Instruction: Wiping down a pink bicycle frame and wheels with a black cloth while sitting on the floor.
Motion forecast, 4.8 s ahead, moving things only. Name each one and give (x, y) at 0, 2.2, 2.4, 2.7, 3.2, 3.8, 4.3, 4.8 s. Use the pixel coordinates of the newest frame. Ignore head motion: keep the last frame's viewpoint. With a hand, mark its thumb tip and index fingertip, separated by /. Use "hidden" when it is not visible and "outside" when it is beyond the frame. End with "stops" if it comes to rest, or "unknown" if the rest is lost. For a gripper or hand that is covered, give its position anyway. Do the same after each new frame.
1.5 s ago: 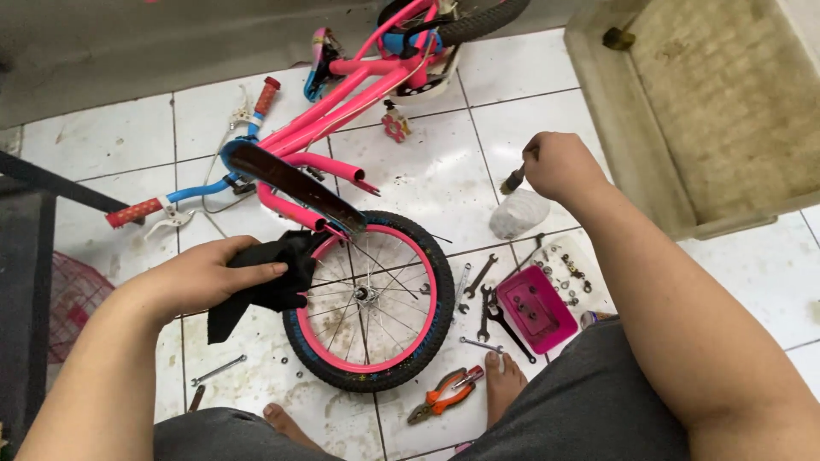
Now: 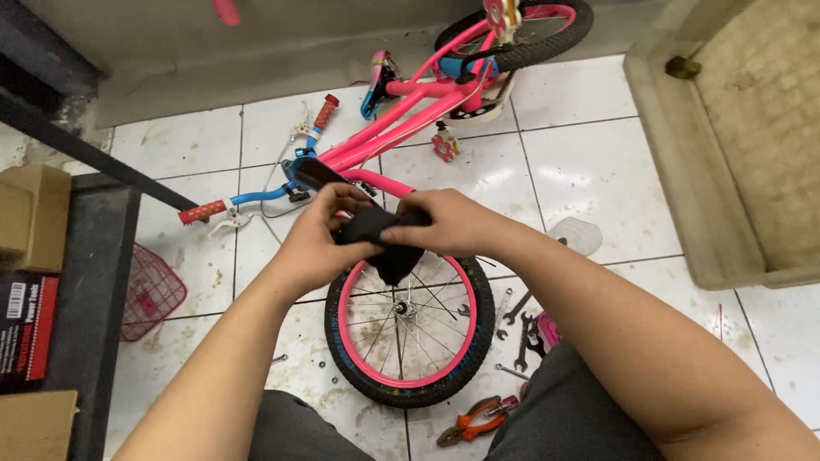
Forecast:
black cloth: (388, 243) (304, 176) (309, 176) (298, 176) (303, 182) (307, 168) (335, 188) (305, 171)
right hand: (390, 236)/(404, 224) (316, 175)/(301, 159) (320, 182)/(312, 164) (304, 171)/(289, 162) (310, 176)/(291, 164) (314, 180)/(297, 166) (341, 197)/(336, 191) (312, 183)/(295, 164)

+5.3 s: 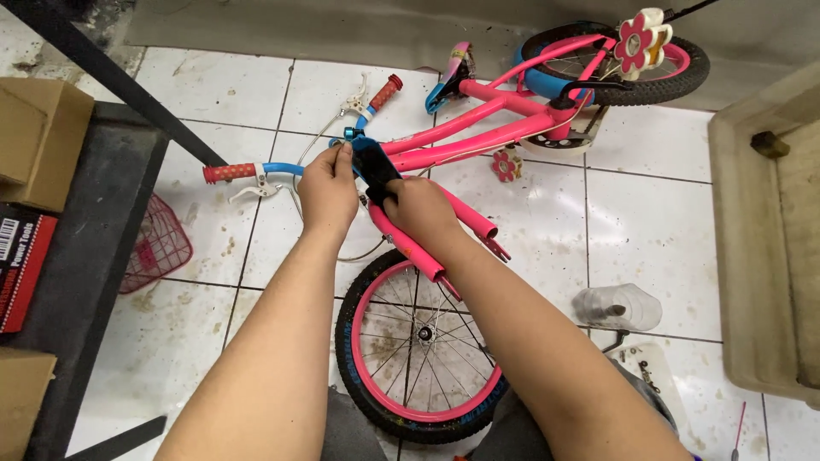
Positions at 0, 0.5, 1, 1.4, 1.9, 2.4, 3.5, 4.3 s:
black cloth: (382, 191) (374, 178) (383, 191) (396, 188) (392, 192) (413, 212) (415, 253) (418, 229)
right hand: (391, 201)/(386, 193) (364, 192)/(353, 157) (394, 199)/(386, 189) (402, 209)/(404, 207) (396, 208)/(384, 184) (417, 226)/(401, 212) (439, 264)/(421, 247) (430, 252)/(413, 226)

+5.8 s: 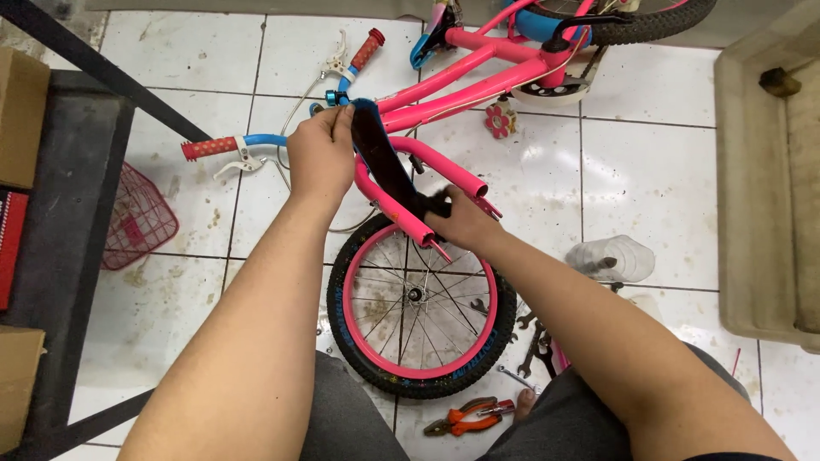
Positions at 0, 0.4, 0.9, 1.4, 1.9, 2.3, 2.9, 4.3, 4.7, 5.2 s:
black cloth: (437, 206) (415, 241) (434, 235) (452, 223) (423, 251) (438, 251) (420, 249) (397, 174) (404, 191) (386, 167)
left hand: (346, 107)/(350, 111) (350, 111)/(352, 113) (345, 112)/(348, 115) (346, 116)/(351, 118) (349, 118)/(352, 120) (347, 118)/(351, 120) (350, 115)/(354, 118) (354, 119)/(357, 120) (357, 123)/(359, 123) (359, 126)/(361, 125)
right hand: (426, 219)/(438, 205) (434, 251)/(435, 246) (439, 249)/(437, 233) (465, 217)/(467, 229) (437, 259)/(439, 250) (454, 260)/(454, 251) (436, 250)/(431, 238) (400, 202)/(395, 174) (397, 208)/(403, 188) (387, 181)/(393, 170)

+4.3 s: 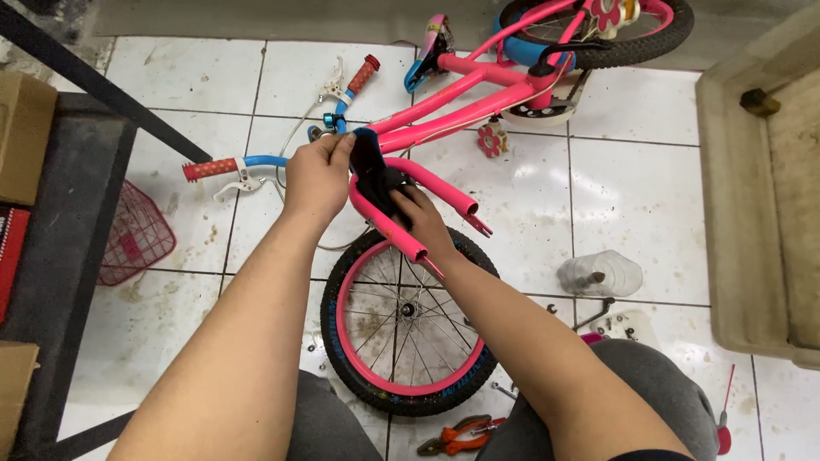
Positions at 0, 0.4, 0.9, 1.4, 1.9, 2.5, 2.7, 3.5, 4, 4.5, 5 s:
black cloth: (389, 190) (397, 206) (379, 182) (372, 176) (392, 200) (403, 243) (419, 251) (502, 206) (480, 245) (485, 237) (523, 254)
pink bicycle frame: (465, 113) (463, 111) (463, 110) (464, 113) (463, 113) (463, 111) (463, 110) (451, 115) (449, 123) (460, 115) (452, 114)
left hand: (346, 138)/(349, 139) (350, 141)/(352, 141) (351, 144)/(354, 143) (352, 145)/(354, 144) (353, 145)/(355, 145) (350, 145)/(352, 144) (357, 149)/(358, 145) (400, 229)/(390, 231) (386, 233)/(388, 238) (425, 350)/(385, 311) (414, 344)/(388, 327)
right hand: (393, 216)/(388, 189) (391, 222)/(396, 203) (379, 196)/(386, 185) (364, 182)/(375, 162) (400, 223)/(398, 203) (417, 244)/(418, 237) (421, 253)/(429, 252) (508, 201)/(527, 183) (439, 221)/(457, 207) (468, 194)/(476, 197) (513, 222)/(512, 218)

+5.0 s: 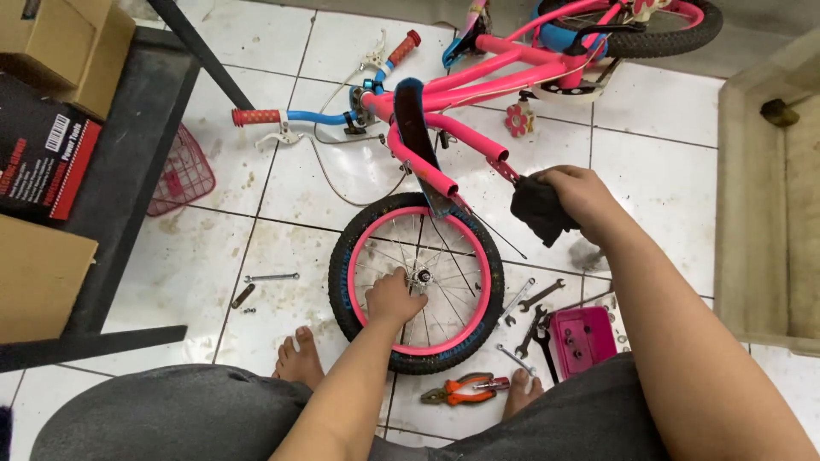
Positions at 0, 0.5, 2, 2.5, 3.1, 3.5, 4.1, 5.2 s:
black cloth: (541, 210) (541, 272) (462, 317) (478, 304) (486, 303) (466, 304) (471, 305) (497, 185)
detached pink-rimmed bicycle wheel: (419, 279) (386, 290) (388, 330) (349, 311) (291, 278) (284, 279) (281, 278) (276, 264)
left hand: (426, 296)/(403, 281) (398, 300)/(377, 288) (403, 331)/(373, 314) (366, 319)/(343, 300) (302, 289)/(283, 274) (297, 295)/(279, 282) (290, 289)/(273, 280) (440, 147)/(404, 163)
right hand: (535, 176)/(534, 177) (522, 251)/(526, 247) (439, 291)/(447, 284) (459, 288)/(469, 285) (468, 282)/(479, 276) (447, 282)/(458, 278) (455, 283)/(466, 274) (485, 136)/(496, 144)

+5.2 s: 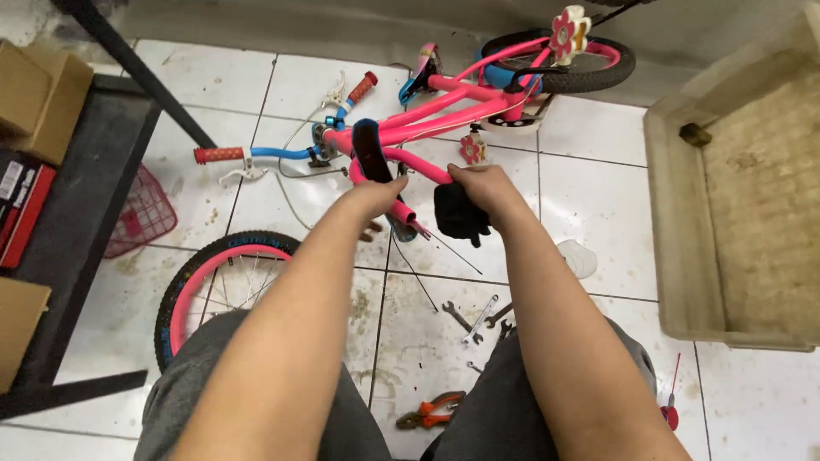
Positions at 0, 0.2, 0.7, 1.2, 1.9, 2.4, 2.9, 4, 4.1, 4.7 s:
black cloth: (460, 213) (468, 216) (467, 232) (443, 277) (436, 282) (443, 270) (455, 276) (439, 276) (440, 278) (449, 271)
pink bicycle frame: (452, 118) (452, 121) (451, 128) (444, 152) (439, 168) (436, 160) (438, 164) (450, 160) stops
left hand: (406, 180)/(373, 194) (404, 187)/(378, 192) (403, 185)/(371, 202) (379, 236)/(351, 229) (375, 248)/(353, 236) (387, 248)/(360, 237) (407, 247)/(376, 238) (397, 234)/(369, 224) (400, 235)/(370, 225) (403, 234)/(373, 218)
right hand: (446, 169)/(456, 175) (449, 177)/(458, 177) (446, 198)/(451, 199) (424, 251)/(432, 249) (404, 247)/(418, 244) (409, 242)/(418, 242) (433, 235)/(442, 235) (422, 224)/(435, 233) (423, 224)/(438, 234) (422, 216)/(442, 232)

